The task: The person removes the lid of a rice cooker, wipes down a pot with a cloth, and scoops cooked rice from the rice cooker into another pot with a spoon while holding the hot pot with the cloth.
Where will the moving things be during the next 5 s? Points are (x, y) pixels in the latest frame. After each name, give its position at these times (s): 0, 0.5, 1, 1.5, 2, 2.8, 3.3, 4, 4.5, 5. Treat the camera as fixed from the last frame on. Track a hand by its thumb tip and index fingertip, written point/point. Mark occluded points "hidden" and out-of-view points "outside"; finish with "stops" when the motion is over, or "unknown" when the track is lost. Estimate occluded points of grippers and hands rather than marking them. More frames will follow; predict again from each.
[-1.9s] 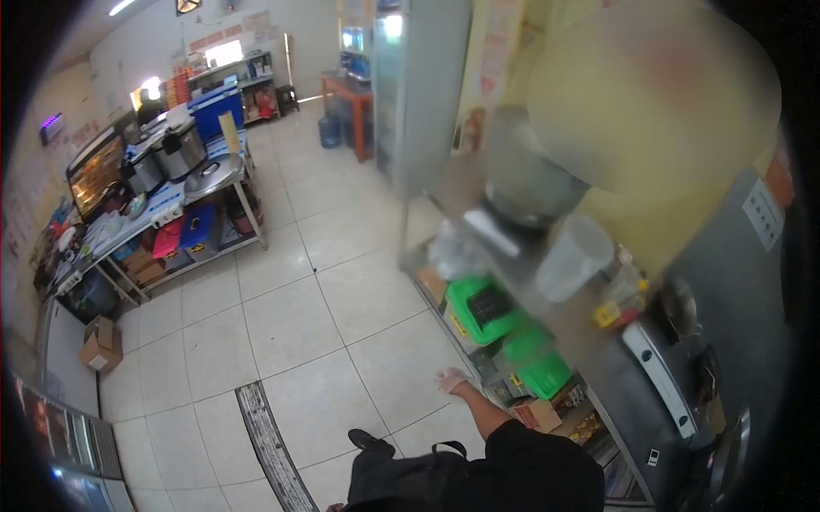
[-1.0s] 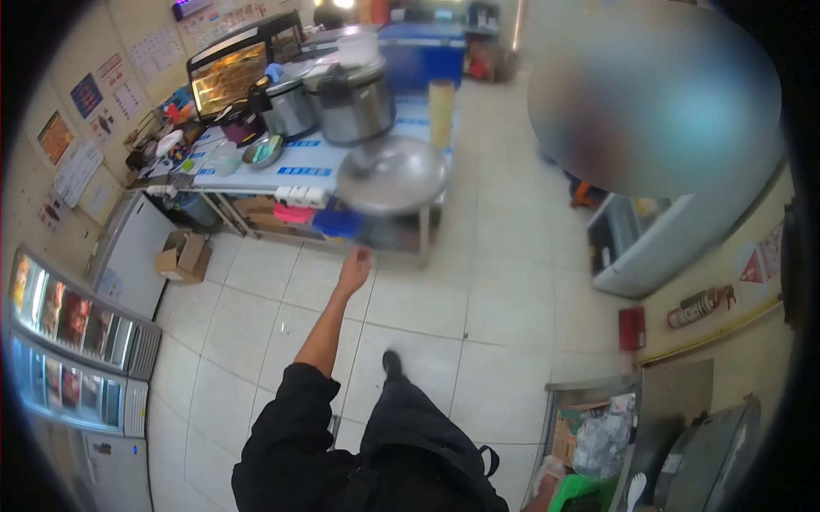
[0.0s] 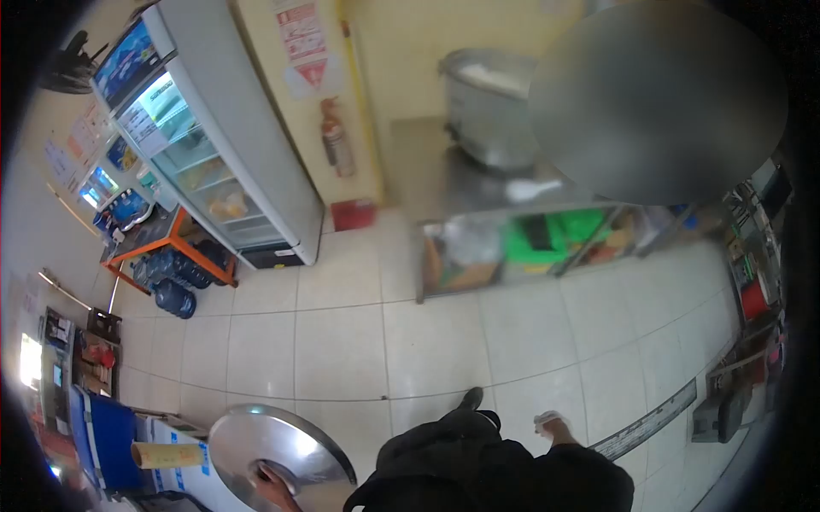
large steel lid with black handle: (282, 463) (335, 145) (435, 31) (501, 42) (517, 70) (510, 80) stops
white plastic rice paddle: hidden hidden (553, 87) (577, 65) (606, 94) (607, 125) (531, 187) (485, 192) stops
left hand: (258, 463)/(256, 466) (312, 123)/(303, 130) (424, 2)/(415, 7) (502, 12)/(494, 13) (533, 44)/(522, 45) (526, 57)/(520, 54) (428, 59)/(430, 61) (540, 225)/(541, 233) (654, 322)/(649, 307) (704, 311)/(702, 301)
right hand: (535, 424)/(537, 425) (581, 281)/(582, 283) (578, 94)/(584, 86) (607, 65)/(607, 70) (635, 101)/(633, 109) (638, 138)/(632, 137) (572, 178)/(563, 179) (569, 232)/(564, 236) (666, 308)/(662, 315) (708, 316)/(702, 325)

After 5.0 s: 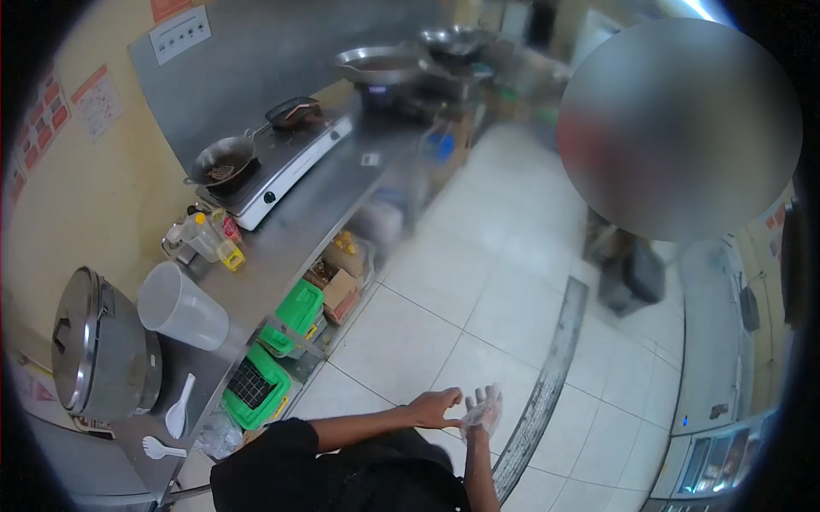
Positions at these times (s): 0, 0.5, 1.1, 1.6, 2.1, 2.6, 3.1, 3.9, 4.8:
long-handled mesh strainer: (438, 76) (438, 76) (438, 76) (438, 76) (438, 76) (438, 76) (437, 76) (430, 48) (388, 52)
left hand: (463, 429)/(456, 403) (534, 291)/(526, 275) (513, 181)/(506, 175) (491, 142)/(484, 138) (505, 117)/(499, 112) (459, 115)/(458, 119) (444, 107)/(446, 113) (454, 109)/(453, 115) (438, 56)/(432, 50)
right hand: (493, 391)/(497, 388) (535, 277)/(531, 278) (507, 179)/(502, 182) (487, 140)/(483, 143) (499, 112)/(495, 117) (497, 74)/(493, 78) (471, 70)/(474, 70) (472, 55)/(467, 52) (435, 47)/(431, 46)

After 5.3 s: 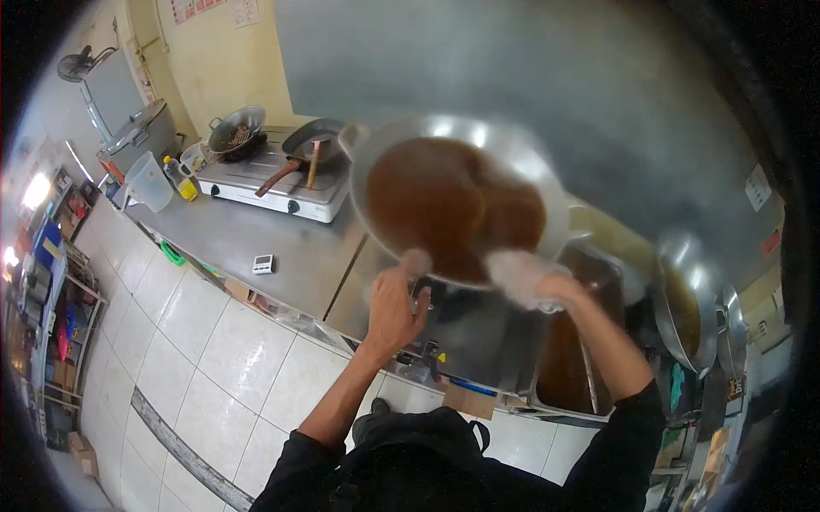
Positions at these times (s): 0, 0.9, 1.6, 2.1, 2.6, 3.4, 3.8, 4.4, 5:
long-handled mesh strainer: (446, 211) (440, 197) (622, 277) (585, 287) (578, 309) (585, 340) (588, 353) stops
left hand: (419, 292)/(415, 257) (377, 437)/(371, 430) (384, 418)/(384, 416) (337, 498)/(334, 494) (303, 489)/(303, 483) (259, 447)/(256, 437) (340, 486)/(339, 482) outside outside/(636, 510)
right hand: (498, 276)/(497, 279) (531, 279)/(515, 272) (634, 378)/(643, 359) (584, 394)/(589, 377) (527, 411)/(537, 400) (273, 404)/(281, 402) (336, 477)/(342, 462) outside outside

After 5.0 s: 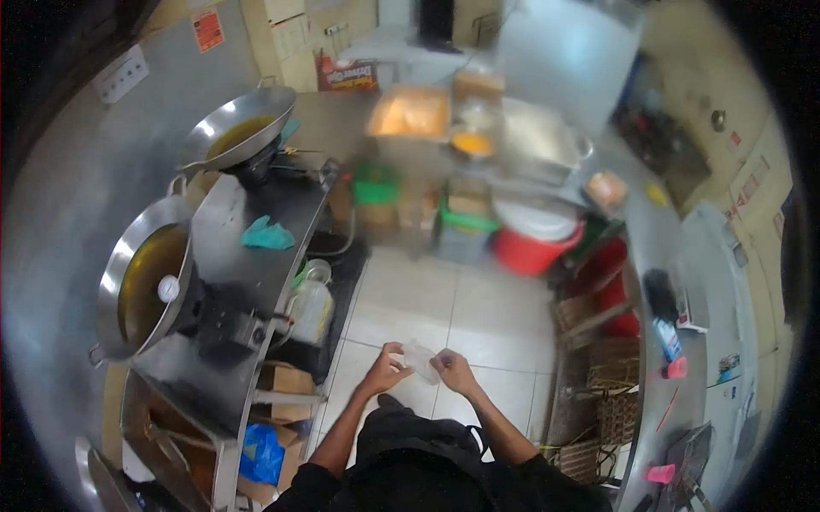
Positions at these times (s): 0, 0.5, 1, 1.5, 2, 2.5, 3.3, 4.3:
teal cloth: (268, 234) (268, 234) (265, 235) (275, 228) (313, 227) (393, 257) (420, 471) hidden
teal cloth: (290, 129) (290, 129) (290, 129) hidden hidden hidden (265, 335) outside
left hand: (409, 369)/(398, 345) (291, 229)/(280, 226) (287, 225)/(268, 229) (273, 219)/(271, 218) (320, 228)/(320, 222) (385, 253)/(399, 256) (486, 466)/(455, 468) unknown
right hand: (434, 361)/(438, 362) (490, 180)/(492, 184) (458, 174)/(462, 168) (331, 133)/(328, 133) (254, 151)/(250, 151) (259, 143)/(253, 145) (276, 334)/(276, 350) outside

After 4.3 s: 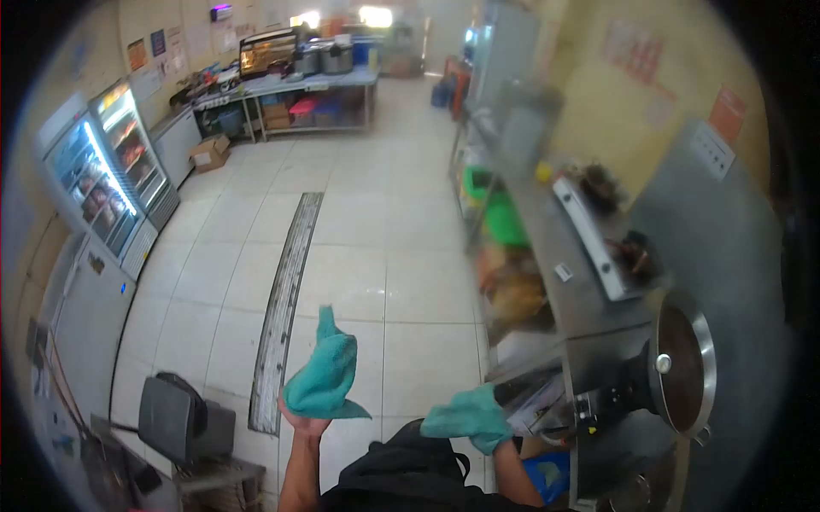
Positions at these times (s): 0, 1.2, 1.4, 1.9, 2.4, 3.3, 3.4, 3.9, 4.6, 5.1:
teal cloth: (323, 374) (364, 117) (365, 104) (335, 95) (324, 77) (323, 64) stops
teal cloth: (468, 417) (376, 133) (374, 121) hidden hidden hidden hidden hidden hidden hidden
translucent plastic container: hidden hidden hidden (342, 34) (342, 34) (339, 31) (340, 31) (358, 23) (366, 47) (367, 58)
white cloth: hidden hidden hidden hidden (333, 48) (333, 48) (332, 48) (352, 41) hidden hidden
left hand: (291, 383)/(309, 366) (364, 127)/(368, 132) (365, 117)/(369, 120) (326, 99)/(330, 98) (319, 79)/(323, 80) (318, 65)/(321, 67) stops
right hand: (466, 421)/(465, 410) (366, 111)/(366, 111) (365, 96)/(364, 96) (356, 81)/(355, 83) (355, 71)/(355, 72) (341, 38)/(338, 33) (341, 37)/(338, 34) (357, 27)/(356, 24) (368, 46)/(370, 42) (364, 62)/(361, 60)

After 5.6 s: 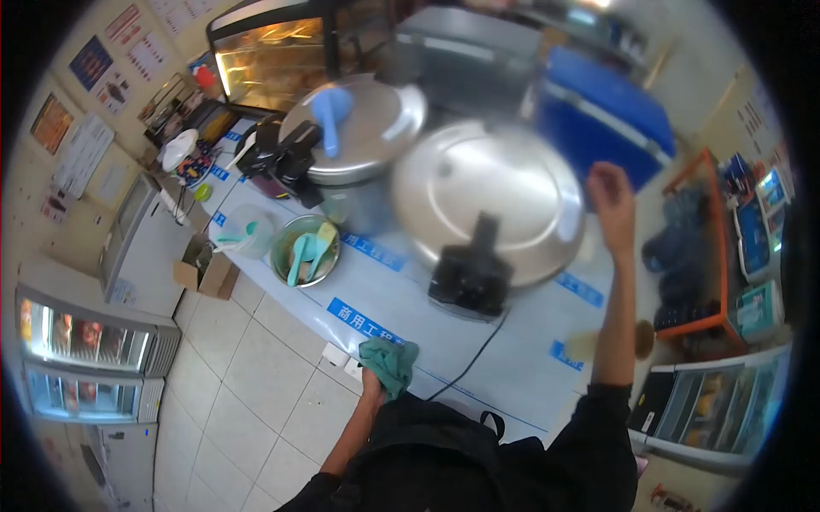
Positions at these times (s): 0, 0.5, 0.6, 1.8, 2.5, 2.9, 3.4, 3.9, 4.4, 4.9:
teal cloth: (388, 362) (383, 364) (382, 365) (412, 177) (408, 86) (410, 169) (400, 202) (396, 207) (337, 160) (419, 448)
hinged rice cooker lid: (488, 202) (476, 196) (476, 191) (493, 100) (521, 41) (520, 41) (515, 59) stops
gray metal inner pot: hidden hidden (495, 230) (495, 230) (495, 230) (487, 216) (487, 215) (490, 194) (540, 177) (575, 415)
left hand: (376, 351)/(387, 345) (371, 355)/(380, 349) (371, 357)/(380, 350) (419, 176)/(404, 142) (402, 57)/(404, 38) (415, 179)/(404, 159) (418, 202)/(391, 183) (403, 175)/(391, 165) (340, 135)/(345, 119) (438, 455)/(448, 417)
right hand: (588, 194)/(590, 174) (485, 242)/(466, 236) (493, 202)/(467, 192) (541, 52)/(520, 33) (591, 20)/(598, 3) (580, 52)/(602, 37) (568, 201)/(577, 202) (586, 178)/(586, 191) (741, 197)/(725, 177) (658, 477)/(655, 476)

